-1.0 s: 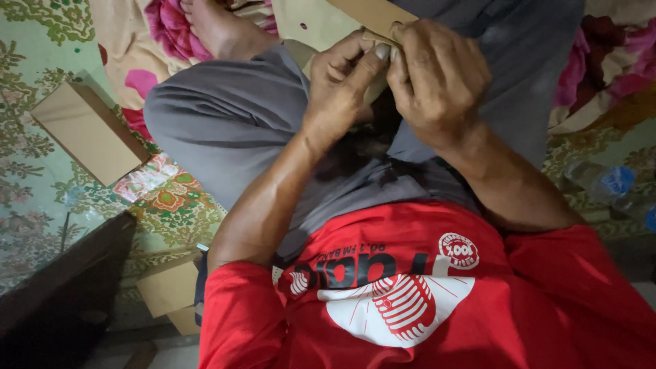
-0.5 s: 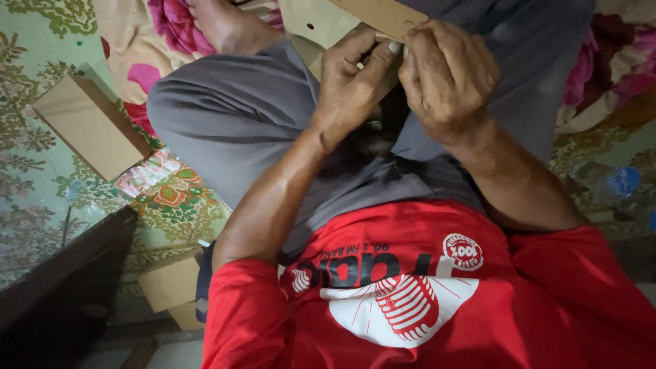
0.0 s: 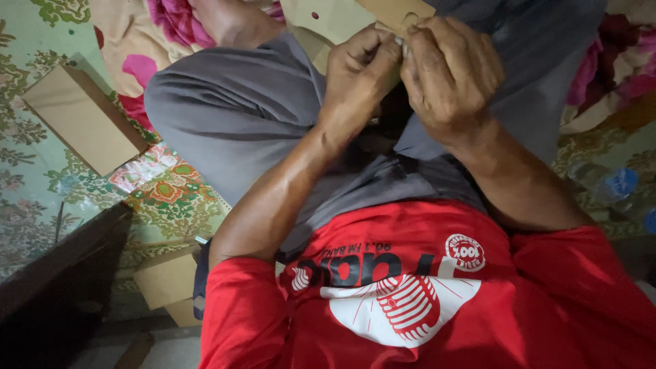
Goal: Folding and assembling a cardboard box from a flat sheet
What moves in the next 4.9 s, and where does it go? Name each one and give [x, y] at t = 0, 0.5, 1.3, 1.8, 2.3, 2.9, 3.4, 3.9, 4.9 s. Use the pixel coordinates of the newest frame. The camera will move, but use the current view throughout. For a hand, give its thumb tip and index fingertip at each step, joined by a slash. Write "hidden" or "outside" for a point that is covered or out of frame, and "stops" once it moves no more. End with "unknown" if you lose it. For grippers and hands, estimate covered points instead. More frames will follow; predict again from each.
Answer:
brown die-cut cardboard box blank: [354, 18] [359, 21] [387, 24] [341, 6] [325, 7] [341, 16] [366, 17] [367, 20] [353, 18]
left hand: [395, 40]/[390, 63] [378, 26]/[364, 63] [409, 62]/[412, 69] [351, 61]/[348, 71] [349, 70]/[347, 77] [369, 78]/[362, 87] [374, 74]/[368, 88] [369, 84]/[364, 89] [373, 71]/[371, 68]
right hand: [410, 40]/[413, 31] [417, 53]/[414, 34] [432, 71]/[435, 34] [418, 36]/[412, 27] [405, 23]/[404, 27] [435, 1]/outside outside/[446, 2] outside/[465, 3] [408, 21]/[407, 18]

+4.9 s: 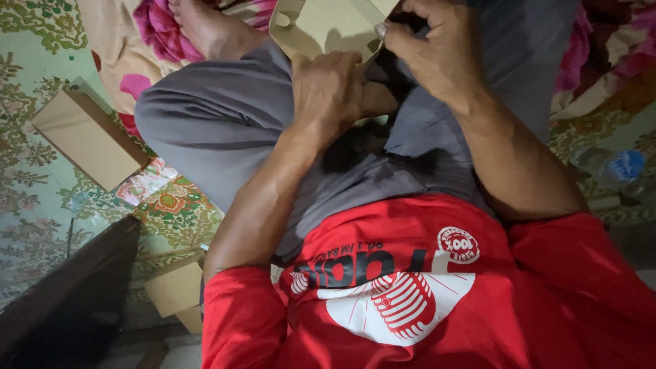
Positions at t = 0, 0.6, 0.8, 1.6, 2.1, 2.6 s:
brown die-cut cardboard box blank: [330, 26] [329, 18] [337, 21] [303, 35] [309, 42] [324, 22]
left hand: [357, 75]/[355, 72] [358, 43]/[353, 57] [356, 41]/[361, 30] [356, 66]/[357, 59] [356, 87]/[352, 75] [350, 62]/[367, 42]
right hand: [382, 24]/[381, 22] [384, 28]/[386, 1] [378, 35]/outside [356, 65]/[371, 16] [330, 117]/[354, 44] [418, 6]/[412, 18]

